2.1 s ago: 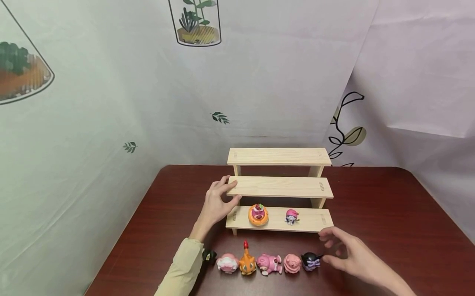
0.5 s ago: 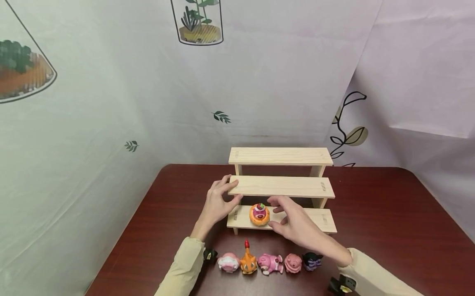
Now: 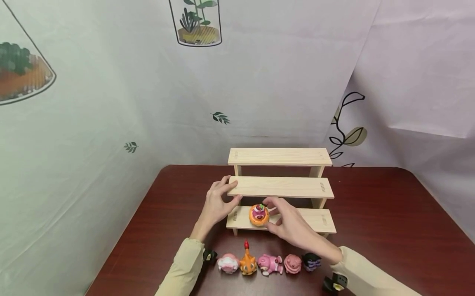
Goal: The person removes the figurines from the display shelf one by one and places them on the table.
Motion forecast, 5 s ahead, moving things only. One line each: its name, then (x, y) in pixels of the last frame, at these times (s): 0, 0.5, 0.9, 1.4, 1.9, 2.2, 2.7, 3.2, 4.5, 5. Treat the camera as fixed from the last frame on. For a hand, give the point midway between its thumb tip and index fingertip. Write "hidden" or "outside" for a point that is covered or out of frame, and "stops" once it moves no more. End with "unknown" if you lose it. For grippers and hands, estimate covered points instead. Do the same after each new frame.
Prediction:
orange pastry figurine with magenta bear: (259, 215) (259, 215) (259, 215) (259, 215) (260, 217) (265, 220) (274, 223) (286, 226) (317, 238) (325, 242)
right hand: (261, 217) (256, 216) (252, 216) (252, 217) (253, 219) (258, 222) (267, 225) (281, 228) (315, 241) (324, 245)

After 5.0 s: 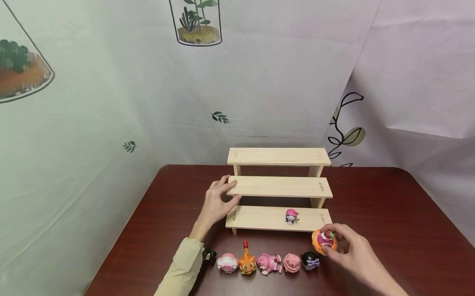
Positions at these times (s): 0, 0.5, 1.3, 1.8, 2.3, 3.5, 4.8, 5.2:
orange pastry figurine with magenta bear: (324, 241) (332, 244) (336, 253) (335, 255) stops
right hand: (323, 244) (330, 246) (333, 255) (333, 260) (332, 260) (334, 261) (316, 222) (300, 218)

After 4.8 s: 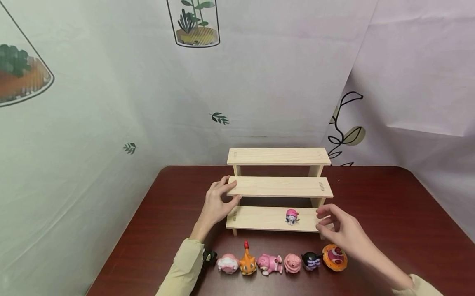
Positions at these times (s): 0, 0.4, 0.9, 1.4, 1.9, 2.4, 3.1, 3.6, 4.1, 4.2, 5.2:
small figurine with pink hat: (292, 217) (292, 217) (292, 217) (292, 216) (292, 217) (299, 217) (315, 222) (328, 226) (340, 231) (342, 232) (354, 245)
right hand: (316, 222) (301, 218) (292, 216) (288, 216) (287, 218) (295, 218) (311, 223) (326, 228) (338, 233) (340, 234) (352, 248)

